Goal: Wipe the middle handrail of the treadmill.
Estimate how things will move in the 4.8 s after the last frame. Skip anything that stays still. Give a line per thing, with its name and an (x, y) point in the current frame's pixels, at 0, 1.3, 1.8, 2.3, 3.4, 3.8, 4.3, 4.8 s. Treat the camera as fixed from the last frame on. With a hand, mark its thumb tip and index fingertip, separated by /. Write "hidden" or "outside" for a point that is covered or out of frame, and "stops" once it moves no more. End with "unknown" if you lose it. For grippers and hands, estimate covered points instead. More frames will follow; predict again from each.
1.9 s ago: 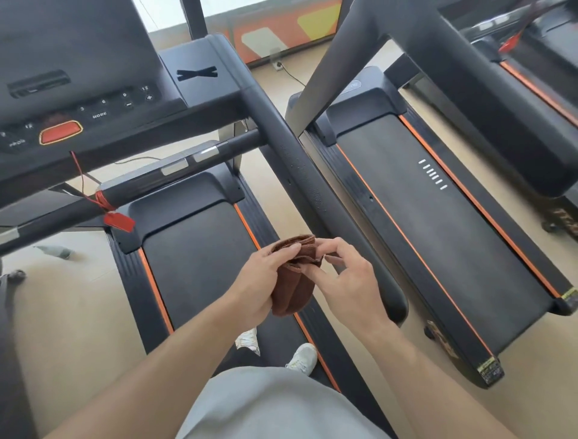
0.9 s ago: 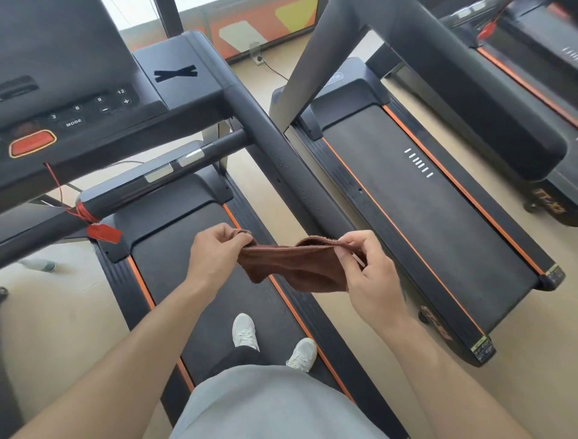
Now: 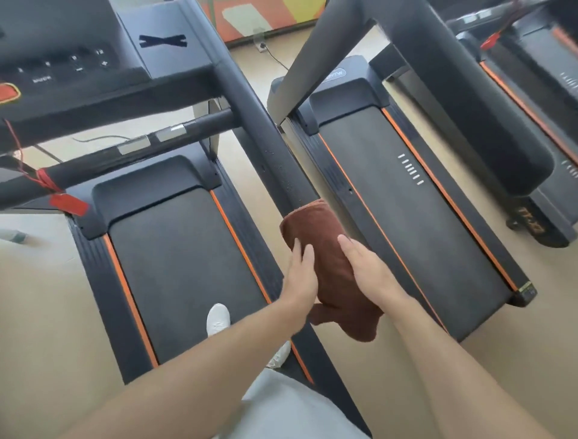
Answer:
brown cloth: (330, 270) (269, 151) (284, 172) (343, 269) (331, 255) (297, 203) (268, 150) (261, 145)
left hand: (305, 243)/(294, 235) (234, 119)/(239, 130) (247, 137)/(242, 145) (318, 236)/(295, 229) (301, 196)/(275, 188) (259, 154)/(254, 157) (231, 134)/(248, 134) (252, 157)/(240, 155)
right hand: (340, 237)/(333, 239) (240, 96)/(242, 73) (267, 126)/(272, 125) (334, 230)/(323, 242) (326, 197)/(318, 193) (278, 143)/(282, 125) (231, 102)/(217, 83) (226, 103)/(222, 78)

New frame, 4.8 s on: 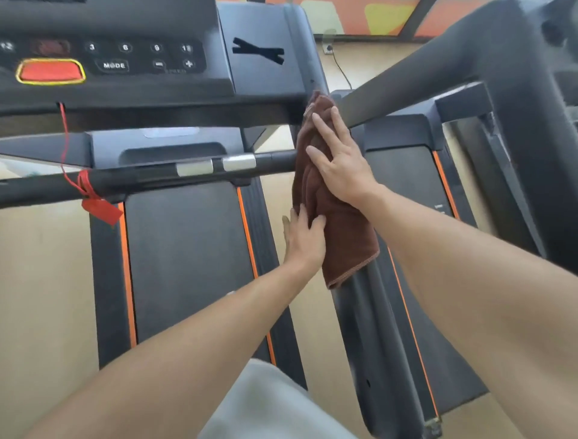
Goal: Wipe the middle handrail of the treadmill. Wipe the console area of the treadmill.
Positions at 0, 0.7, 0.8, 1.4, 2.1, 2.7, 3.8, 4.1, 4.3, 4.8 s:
brown cloth: (332, 201) (382, 385) (385, 402) (384, 422) (328, 263) (293, 150) (282, 75) (287, 64) (291, 80) (296, 103)
left hand: (319, 211)/(302, 198) (381, 396)/(360, 354) (385, 421)/(365, 377) (371, 399)/(351, 367) (319, 218)/(305, 223) (269, 100)/(268, 96) outside (294, 13)/outside (297, 48)/(282, 16) (303, 55)/(293, 25)
right hand: (311, 147)/(314, 114) (382, 346)/(395, 308) (391, 374)/(406, 331) (416, 429)/(420, 393) (353, 214)/(370, 188) (316, 117)/(330, 99) outside/(311, 11) (302, 6)/(308, 6) (305, 36)/(316, 26) (313, 50)/(320, 49)

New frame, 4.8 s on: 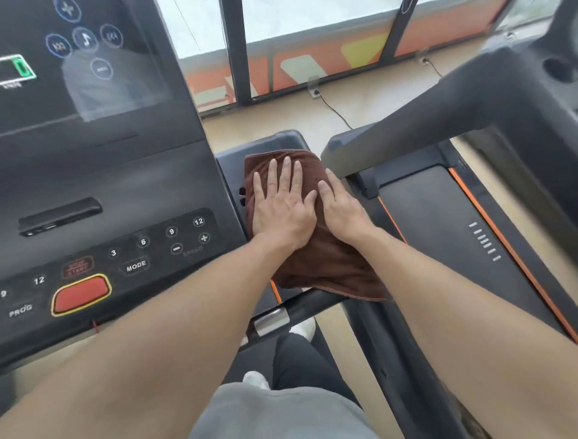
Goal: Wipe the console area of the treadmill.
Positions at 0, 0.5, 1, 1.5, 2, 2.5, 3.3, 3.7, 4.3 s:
brown cloth: (314, 231) (296, 189) (310, 202) (307, 233) (293, 221) (290, 205) (282, 180) (286, 177) (334, 231)
left hand: (311, 189)/(294, 160) (301, 122)/(291, 129) (317, 162)/(289, 134) (321, 266)/(291, 220) (280, 294)/(266, 260) (277, 204)/(251, 178) (265, 129)/(261, 145) (277, 120)/(267, 137) (338, 202)/(316, 169)
right hand: (320, 182)/(325, 169) (303, 135)/(293, 150) (318, 161)/(311, 168) (310, 215)/(310, 185) (258, 216)/(237, 191) (278, 162)/(272, 141) (278, 130)/(275, 138) (284, 125)/(283, 131) (335, 193)/(324, 198)

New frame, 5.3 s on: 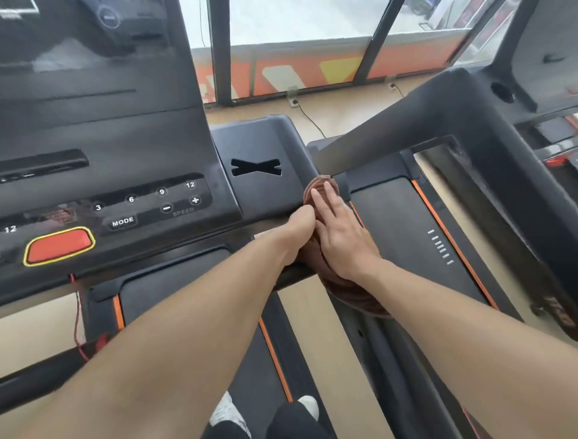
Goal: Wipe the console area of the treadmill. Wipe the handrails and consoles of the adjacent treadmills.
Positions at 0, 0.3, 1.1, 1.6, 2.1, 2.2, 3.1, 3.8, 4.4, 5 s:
brown cloth: (332, 253) (331, 239) outside (422, 432) (371, 312) (371, 313) outside outside outside outside
left hand: (311, 212)/(320, 218) (299, 219)/(301, 232) outside/(402, 433) (373, 369)/(352, 341) (327, 274)/(320, 257) (325, 275)/(311, 260) outside/(411, 434) outside outside outside
right hand: (318, 216)/(315, 187) (314, 207)/(303, 182) outside/(438, 391) (392, 374)/(388, 331) (334, 264)/(331, 221) (333, 264)/(330, 223) outside/(433, 401) outside outside outside

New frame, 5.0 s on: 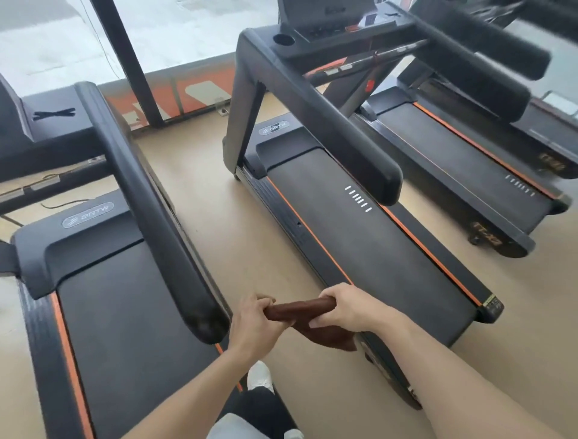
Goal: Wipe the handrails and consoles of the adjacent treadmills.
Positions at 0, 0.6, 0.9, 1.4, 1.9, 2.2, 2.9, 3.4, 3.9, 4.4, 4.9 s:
brown cloth: (312, 320) (314, 260) (343, 226) (421, 148) (368, 151) (355, 140) (312, 109) (342, 125) (377, 161) (386, 189) (385, 167)
left hand: (295, 317)/(280, 320) (289, 257)/(289, 255) (323, 218)/(314, 222) (404, 145)/(387, 163) (362, 147)/(346, 149) (332, 124)/(319, 125) (302, 83)/(286, 92) (340, 116)/(324, 124) (392, 177)/(374, 189) (393, 205)/(386, 201) (408, 174)/(398, 194)
right hand: (309, 324)/(318, 315) (323, 249)/(334, 248) (344, 203)/(355, 205) (415, 127)/(420, 130) (366, 133)/(361, 137) (342, 107)/(332, 119) (303, 82)/(300, 104) (333, 110)/(323, 97) (384, 168)/(378, 173) (396, 201)/(381, 205) (397, 161)/(372, 174)

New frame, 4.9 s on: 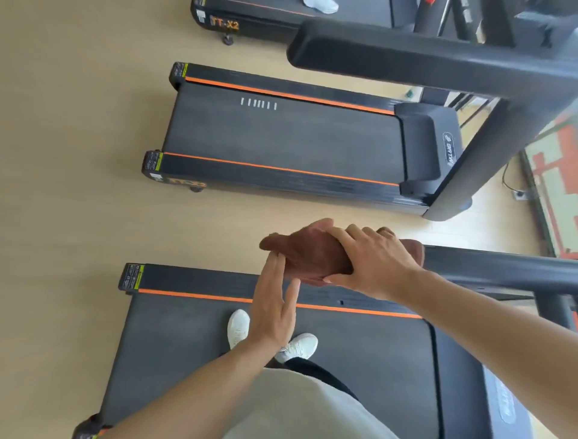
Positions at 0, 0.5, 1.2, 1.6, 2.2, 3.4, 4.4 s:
brown cloth: (327, 254) (311, 261) (299, 261) (366, 268) (309, 249) outside outside
left hand: (296, 274)/(282, 246) (232, 253)/(231, 242) (245, 252)/(260, 241) (309, 199)/(315, 195) (235, 222)/(241, 213) (562, 249)/(557, 247) outside
right hand: (324, 278)/(329, 228) (304, 273)/(290, 255) (291, 266)/(282, 248) (389, 285)/(387, 235) (275, 252)/(283, 248) outside outside

